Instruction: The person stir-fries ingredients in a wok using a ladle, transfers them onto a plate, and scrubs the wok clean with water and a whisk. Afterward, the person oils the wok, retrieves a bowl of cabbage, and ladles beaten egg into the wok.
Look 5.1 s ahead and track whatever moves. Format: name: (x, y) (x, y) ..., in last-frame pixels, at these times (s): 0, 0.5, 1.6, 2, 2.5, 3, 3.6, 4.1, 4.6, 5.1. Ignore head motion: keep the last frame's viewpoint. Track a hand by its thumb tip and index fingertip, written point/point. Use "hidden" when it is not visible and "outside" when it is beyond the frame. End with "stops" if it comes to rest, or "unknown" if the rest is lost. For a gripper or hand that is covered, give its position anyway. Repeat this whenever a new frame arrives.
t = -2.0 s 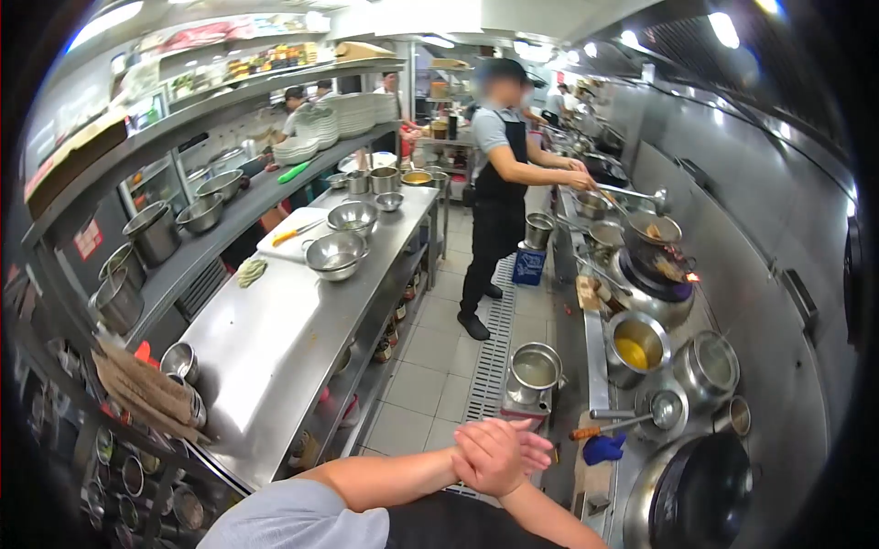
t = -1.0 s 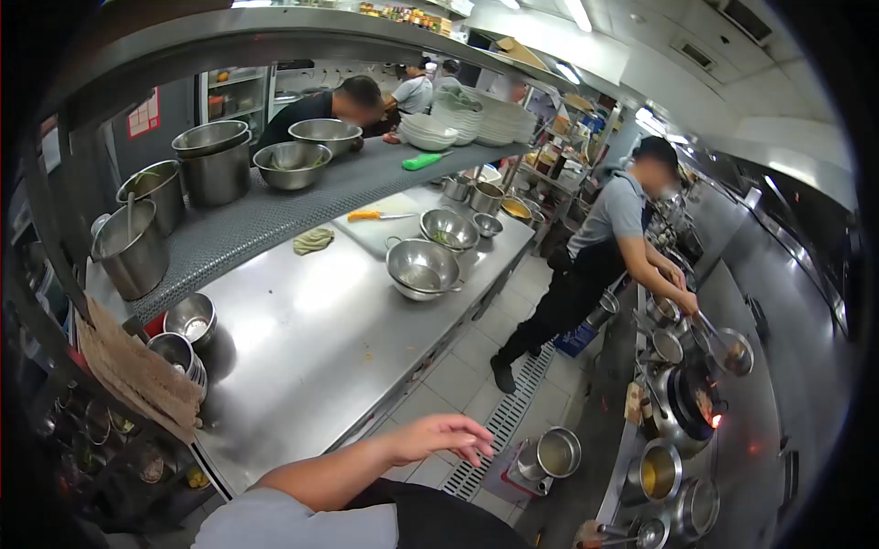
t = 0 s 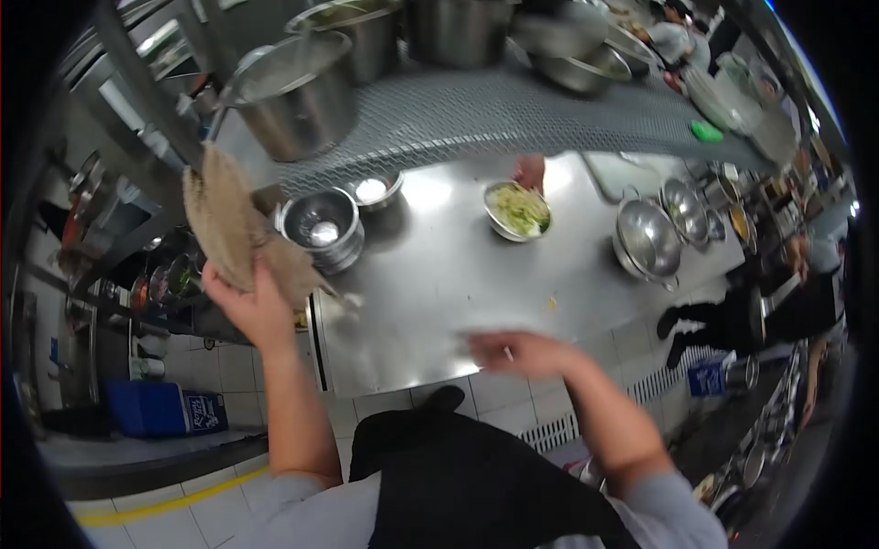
steel bowl of chopped cabbage: (518, 211) (518, 211) (602, 413) outside outside outside outside outside outside outside
brown towel: (240, 233) (265, 244) hidden hidden hidden hidden hidden hidden hidden hidden
left hand: (264, 248)/(218, 241) (360, 337)/(357, 309) (584, 415)/(588, 415) outside outside outside outside outside outside outside
right hand: (479, 365)/(466, 338) (346, 328)/(322, 288) outside outside outside outside outside outside outside outside

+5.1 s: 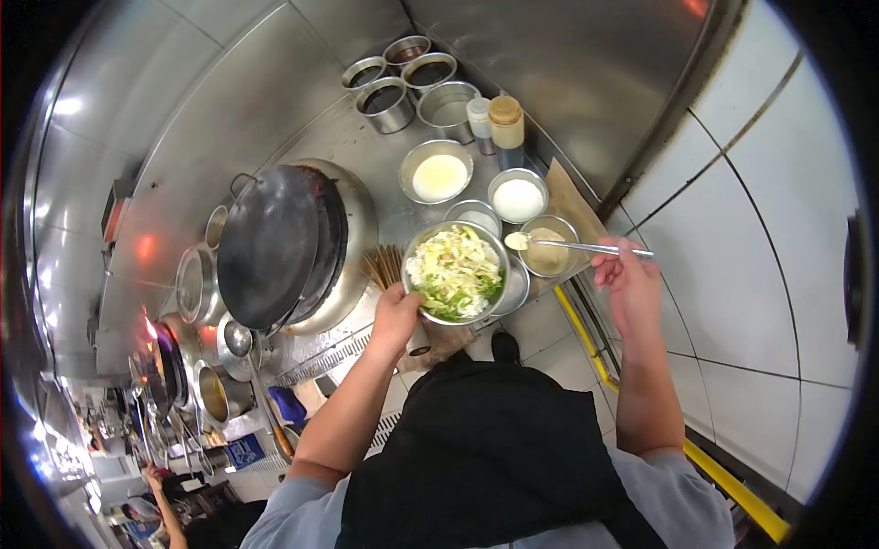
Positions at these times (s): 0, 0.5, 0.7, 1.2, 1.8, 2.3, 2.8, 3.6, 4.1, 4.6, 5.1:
steel bowl of chopped cabbage: (456, 273) (412, 289) (366, 335) (332, 526) outside outside outside hidden hidden hidden hidden
small metal seasoning spoon: (574, 246) (567, 236) (590, 212) (592, 222) stops
bamboo wok whisk: (387, 270) (387, 270) (387, 270) (387, 270) hidden hidden hidden (397, 285) (412, 297) (261, 170) (255, 147)
left hand: (420, 295)/(428, 290) (420, 303)/(427, 296) (396, 342)/(403, 329) (370, 527)/(366, 515) outside outside outside (338, 499)/(356, 503) (267, 347)/(262, 336) (293, 305)/(297, 314) (290, 314)/(293, 316)
right hand: (624, 241)/(605, 244) (595, 220)/(591, 217) (634, 180)/(634, 171) (392, 331)/(380, 313) (406, 500)/(390, 492) (430, 507)/(417, 498) (428, 478)/(415, 464) (408, 326)/(414, 286) (435, 335)/(433, 284) (244, 187)/(248, 152) (271, 164)/(263, 149)

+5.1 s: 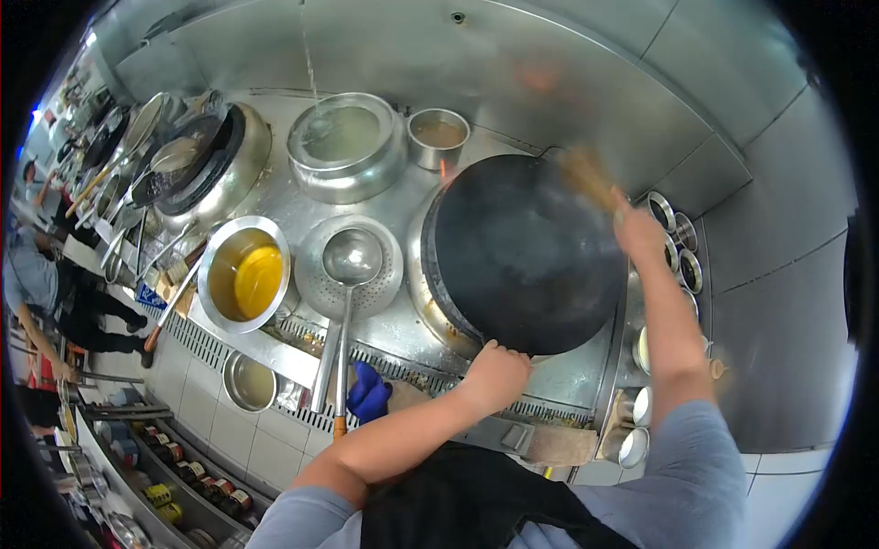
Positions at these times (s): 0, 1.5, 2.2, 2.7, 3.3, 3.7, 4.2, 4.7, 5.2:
bamboo wok whisk: (593, 183) (652, 203) (484, 270) (483, 290) (632, 364) (580, 396) stops
large black wok: (529, 254) (534, 263) (534, 261) (534, 262) (538, 274) stops
steel ladle with wooden handle: (345, 334) (345, 334) (345, 334) (345, 334) (345, 334) (345, 334) (345, 334) (353, 347) (372, 305)
left hand: (527, 372)/(515, 369) (507, 389)/(520, 364) (528, 369)/(514, 368) (529, 374)/(515, 372) (379, 409)/(370, 393) (474, 416)/(474, 394) (484, 425)/(473, 396) (361, 434)/(360, 434) (420, 435)/(413, 422)
right hand: (611, 233)/(612, 209) (661, 238)/(659, 218) (527, 292)/(528, 263) (546, 302)/(543, 277) (617, 402)/(650, 385) (581, 433)/(593, 407) (566, 454)/(569, 428) (524, 453)/(515, 432) (381, 428)/(383, 407)

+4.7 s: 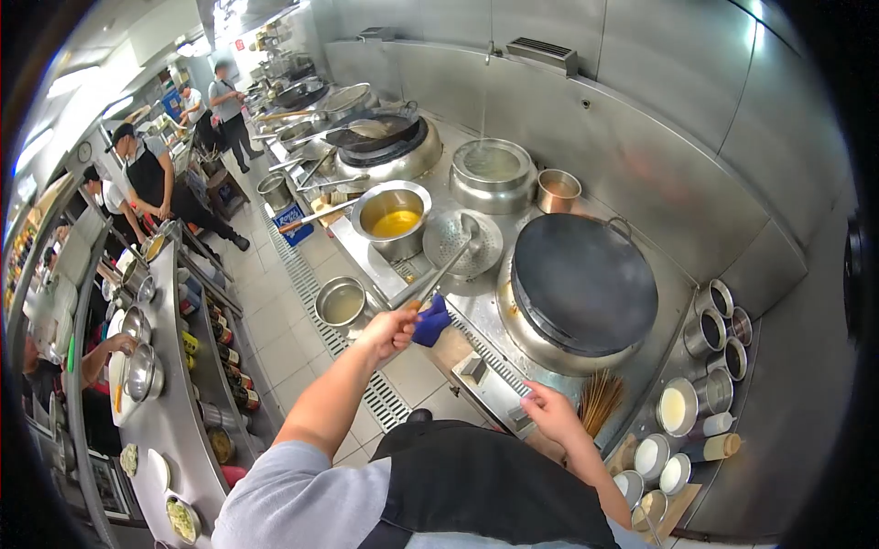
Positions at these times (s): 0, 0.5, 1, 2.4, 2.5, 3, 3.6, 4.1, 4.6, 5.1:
steel ladle with wooden handle: (442, 274) (471, 248) (488, 93) (394, 238) (391, 237) (408, 236) (587, 314) (596, 356) (585, 259) (400, 242)
left hand: (414, 322)/(412, 326) (456, 326)/(456, 325) (356, 355)/(353, 354) (348, 342)/(349, 336) (348, 344)/(349, 338) (526, 353)/(549, 325) (546, 340)/(552, 325) (540, 344)/(552, 322) (339, 450)/(341, 449) (306, 472)/(308, 473)
right hand: (524, 403)/(525, 385) (434, 310)/(442, 306) (470, 112)/(472, 116) (384, 243)/(385, 248) (384, 244)/(384, 248) (401, 244)/(401, 250) (593, 362)/(577, 351) (563, 386)/(565, 379) (557, 313)/(558, 298) (376, 258)/(379, 259)

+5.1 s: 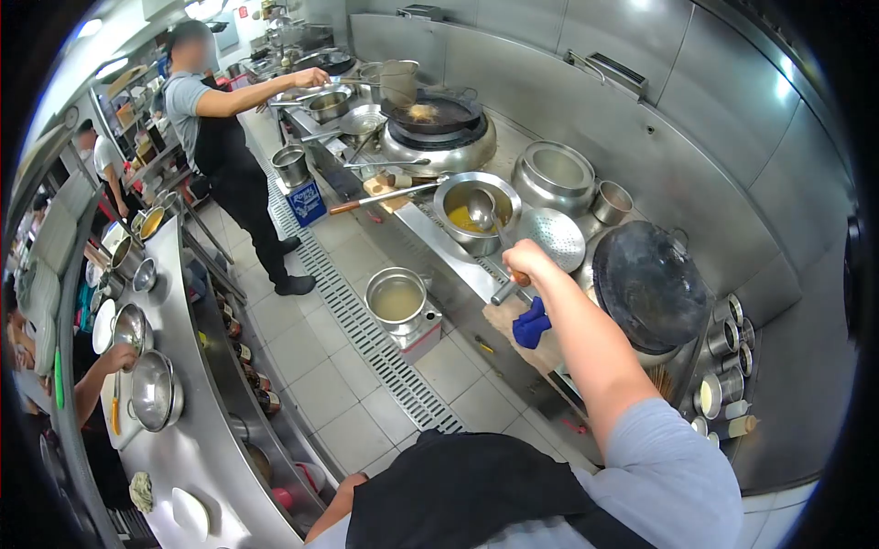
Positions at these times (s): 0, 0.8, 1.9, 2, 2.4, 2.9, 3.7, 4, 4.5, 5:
steel ladle with wooden handle: (500, 240) (652, 271) (678, 313) (680, 303) (676, 312) (673, 308) (685, 318) (673, 308) (671, 310) (664, 305)
blue cloth: (532, 324) (532, 324) (549, 340) (557, 349) (584, 351) (624, 324) (620, 337) (598, 353) (595, 349) (626, 328)
left hand: (366, 487)/(365, 486) (416, 414)/(412, 406) (542, 331)/(554, 322) (551, 339)/(568, 328) (583, 336)/(596, 335) (628, 302)/(633, 318) (630, 321)/(626, 336) (607, 335)/(607, 353) (605, 331)/(605, 348) (624, 303)/(635, 322)
right hand: (505, 260)/(508, 260) (663, 294)/(655, 294) (678, 336)/(676, 339) (674, 328)/(673, 328) (678, 336)/(676, 338) (674, 330)/(671, 327) (675, 340)/(675, 341) (680, 334)/(678, 337) (674, 337)/(670, 336) (668, 334)/(665, 329)

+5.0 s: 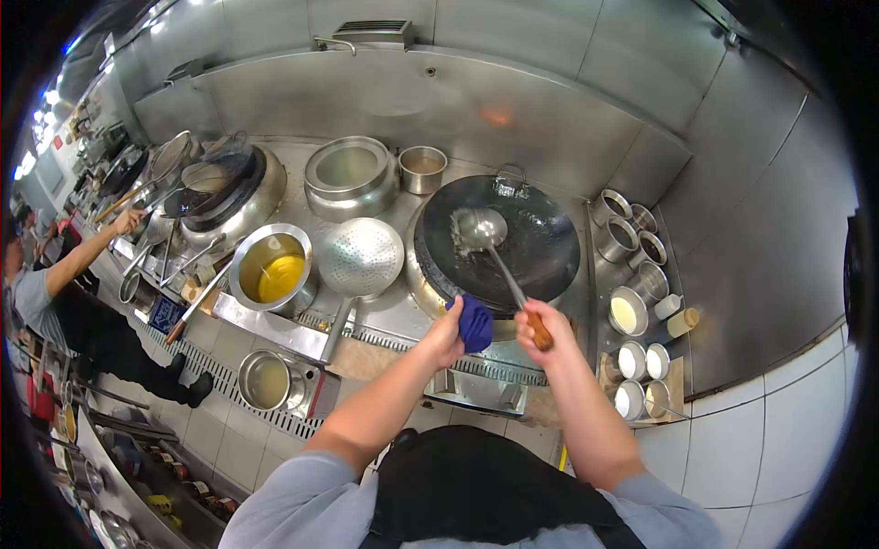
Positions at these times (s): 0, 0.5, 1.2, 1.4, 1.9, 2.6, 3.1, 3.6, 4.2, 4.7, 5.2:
large black wok: (499, 243) (500, 244) (434, 261) (354, 273) (197, 298) (184, 269) (187, 257) (191, 253) (328, 231) (482, 250) (501, 243)
steel ladle with wooden handle: (507, 276) (570, 308) (557, 325) (534, 321) (483, 344) (469, 355) (474, 354) (452, 349) (465, 319) (562, 314) (590, 293)
blue cloth: (472, 323) (487, 314) (432, 356) (372, 373) (225, 377) (202, 334) (202, 322) (199, 320) (294, 321) (447, 317) (475, 307)
left hand: (457, 296)/(482, 309) (487, 291)/(494, 299) (425, 336)/(429, 338) (358, 354)/(363, 356) (210, 363)/(212, 362) (187, 320)/(187, 320) (188, 310)/(189, 307) (185, 307)/(184, 306) (287, 299)/(289, 302) (443, 294)/(446, 298) (470, 285)/(481, 300)
right hand: (527, 307)/(522, 300) (581, 388)/(593, 362) (603, 416)/(601, 390) (586, 411)/(582, 384) (544, 413)/(537, 391) (526, 426)/(522, 403) (528, 428)/(525, 407) (501, 435)/(502, 411) (493, 430)/(484, 407) (553, 413)/(552, 403) (602, 359)/(601, 361)

